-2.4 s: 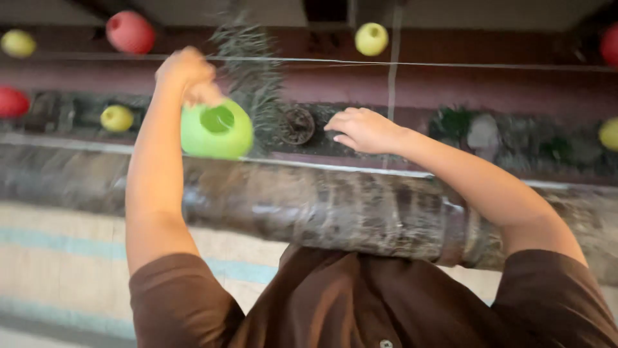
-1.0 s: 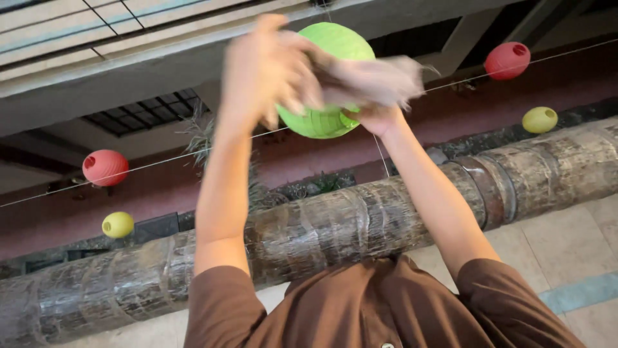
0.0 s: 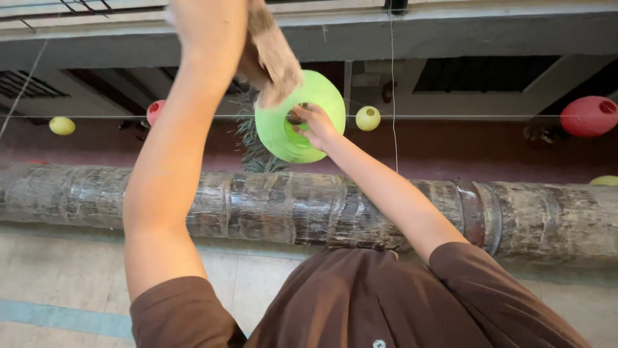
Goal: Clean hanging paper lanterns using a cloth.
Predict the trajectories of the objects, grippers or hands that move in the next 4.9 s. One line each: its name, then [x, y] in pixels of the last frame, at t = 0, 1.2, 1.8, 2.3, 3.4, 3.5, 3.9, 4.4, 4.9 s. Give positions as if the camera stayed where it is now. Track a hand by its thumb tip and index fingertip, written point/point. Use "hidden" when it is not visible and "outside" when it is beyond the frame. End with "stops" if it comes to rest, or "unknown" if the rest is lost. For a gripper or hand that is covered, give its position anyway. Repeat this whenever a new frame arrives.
green paper lantern: [300, 116] [300, 117] [309, 118] [331, 113] [332, 95] [334, 94] [329, 93] [317, 108] [323, 117]
pale pink cloth: [270, 56] [265, 70] [299, 72] [290, 71] [272, 112] [282, 118] [275, 112] [259, 65] [292, 85]
left hand: [277, 37]/[277, 31] [271, 114]/[277, 91] [312, 106]/[320, 90] [293, 104]/[300, 88] [268, 100]/[274, 91] [271, 101]/[277, 90] [259, 91]/[271, 83] [286, 92]/[287, 69] [308, 115]/[313, 91]
right hand: [296, 106]/[295, 106] [311, 105]/[301, 110] [328, 104]/[317, 103] [354, 92]/[338, 95] [378, 94]/[374, 92] [379, 91]/[378, 90] [362, 111]/[360, 109] [337, 130]/[336, 116] [326, 130]/[325, 113]

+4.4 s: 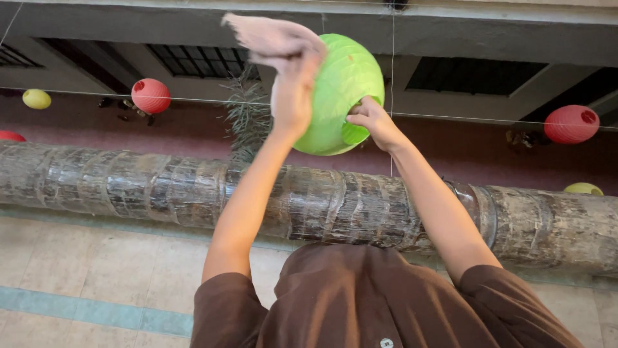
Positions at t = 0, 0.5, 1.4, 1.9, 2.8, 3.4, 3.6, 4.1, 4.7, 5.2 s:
green paper lantern: [330, 95] [337, 104] [326, 119] [326, 114] [340, 93] [352, 99] [353, 103] [353, 93] [403, 69] [398, 74]
pale pink cloth: [277, 43] [311, 68] [335, 82] [346, 84] [331, 73] [318, 77] [317, 81] [341, 55] [329, 108] [340, 119]
left hand: [304, 75]/[306, 50] [325, 100]/[332, 75] [333, 115]/[348, 92] [335, 118]/[352, 95] [350, 87]/[352, 57] [328, 80]/[327, 53] [321, 75]/[322, 56] [339, 102]/[352, 88] [334, 107]/[342, 98] [338, 127]/[349, 113]
right hand: [350, 119]/[349, 104] [340, 118]/[339, 101] [331, 124]/[327, 106] [335, 124]/[330, 113] [346, 100]/[342, 93] [349, 100]/[343, 107] [358, 97]/[355, 107] [386, 80]/[377, 85] [444, 59]/[427, 58] [435, 59]/[418, 53]

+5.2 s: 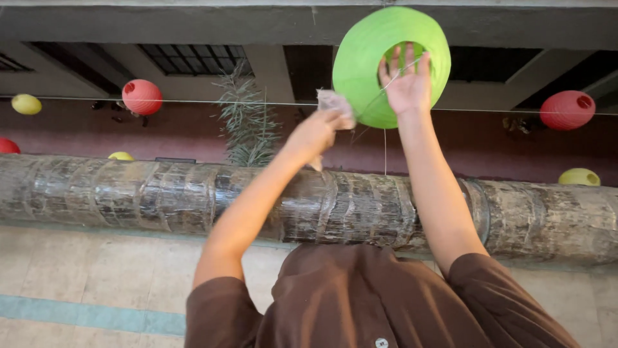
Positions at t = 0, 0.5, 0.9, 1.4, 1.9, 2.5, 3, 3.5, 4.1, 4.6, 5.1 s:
green paper lantern: [391, 68] [355, 95] [394, 70] [380, 90] [350, 91] [368, 70] [359, 72] [363, 76] [373, 85] [363, 92] [343, 78]
pale pink cloth: [334, 114] [343, 59] [307, 94] [317, 105] [353, 48] [316, 131] [304, 128] [309, 74] [288, 99] [300, 102] [344, 35]
left hand: [332, 123]/[343, 109] [352, 98]/[362, 72] [300, 105]/[308, 89] [313, 93]/[316, 72] [331, 75]/[344, 50] [306, 116]/[313, 89] [300, 110]/[309, 83] [303, 75]/[303, 45] [285, 90]/[297, 74] [291, 109]/[302, 85] [320, 80]/[339, 48]
right hand: [428, 52]/[411, 46] [380, 72]/[363, 68] [439, 58]/[414, 53] [401, 66]/[390, 71] [371, 103]/[376, 103] [421, 54]/[395, 54] [412, 65]/[388, 67] [382, 79]/[375, 74] [406, 73]/[398, 69] [408, 74]/[396, 69] [398, 75]/[387, 65]

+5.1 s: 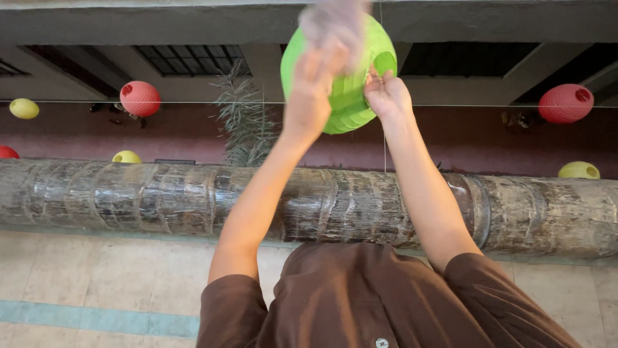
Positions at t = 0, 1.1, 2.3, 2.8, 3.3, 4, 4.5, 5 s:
green paper lantern: [339, 74] [358, 80] [345, 78] [361, 56] [375, 63] [369, 74] [363, 77] [354, 72]
pale pink cloth: [335, 31] [262, 128] [315, 50] [311, 54] [277, 91] [241, 65] [299, 112] [298, 48]
left hand: [314, 78]/[330, 44] [322, 92]/[327, 70] [349, 79]/[346, 70] [305, 30]/[312, 30] [285, 88]/[288, 71] [269, 83]/[275, 53] [287, 131]/[302, 109] [285, 77]/[292, 57]
right hand: [393, 68]/[383, 59] [390, 67]/[376, 62] [337, 99]/[337, 83] [365, 62]/[350, 68] [393, 58]/[376, 60] [433, 59]/[401, 57] [430, 52]/[404, 52] [421, 51]/[391, 52]

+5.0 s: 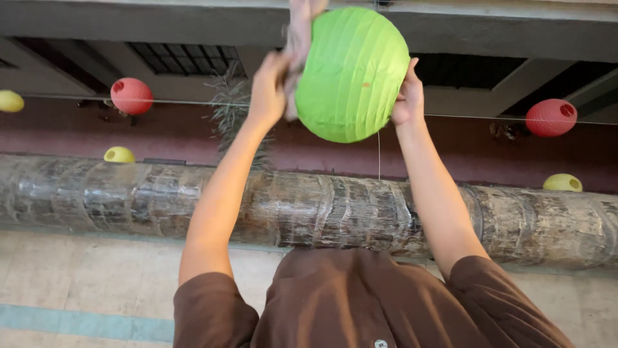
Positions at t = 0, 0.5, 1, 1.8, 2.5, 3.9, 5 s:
green paper lantern: [351, 74] [350, 80] [344, 88] [346, 95] [318, 139] [217, 143] [217, 143]
pale pink cloth: [297, 48] [282, 71] [288, 71] [276, 131] [270, 118] [287, 97] [279, 134]
left hand: [283, 77]/[292, 57] [266, 80]/[278, 54] [280, 80]/[288, 63] [271, 133]/[282, 121] [261, 135]/[276, 113] [276, 110]/[295, 90] [278, 157]/[283, 122]
right hand: [417, 57]/[388, 57] [414, 67]/[389, 59] [342, 97]/[340, 107] [330, 147]/[337, 144] [309, 155]/[316, 152] [385, 117]/[386, 95] [377, 163]/[361, 132]

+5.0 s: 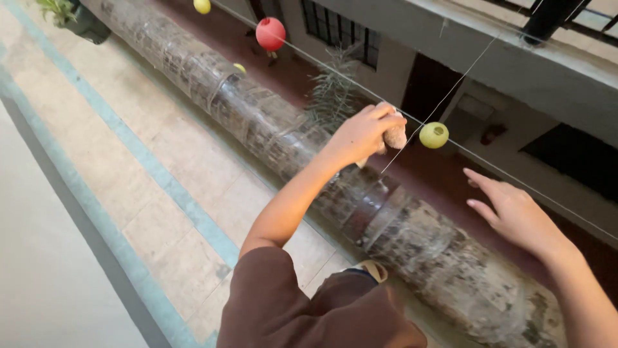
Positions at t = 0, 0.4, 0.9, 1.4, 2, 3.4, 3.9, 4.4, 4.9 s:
pale pink cloth: [391, 132] [367, 112] [377, 121] [372, 118] [382, 129] [395, 144] [396, 149] [394, 156] [394, 157]
left hand: [380, 151]/[401, 124] [356, 129]/[376, 109] [365, 125]/[383, 110] [361, 125]/[378, 106] [372, 133]/[388, 116] [383, 145]/[399, 128] [385, 151]/[397, 134] [383, 156]/[394, 141] [384, 156]/[396, 142]
right hand: [470, 202]/[469, 167] [467, 202]/[466, 167] [467, 201]/[465, 168] [482, 186]/[477, 154] [487, 188]/[479, 158] [501, 204]/[495, 174] [492, 204]/[506, 180] [479, 209]/[491, 184] [478, 211]/[490, 187]

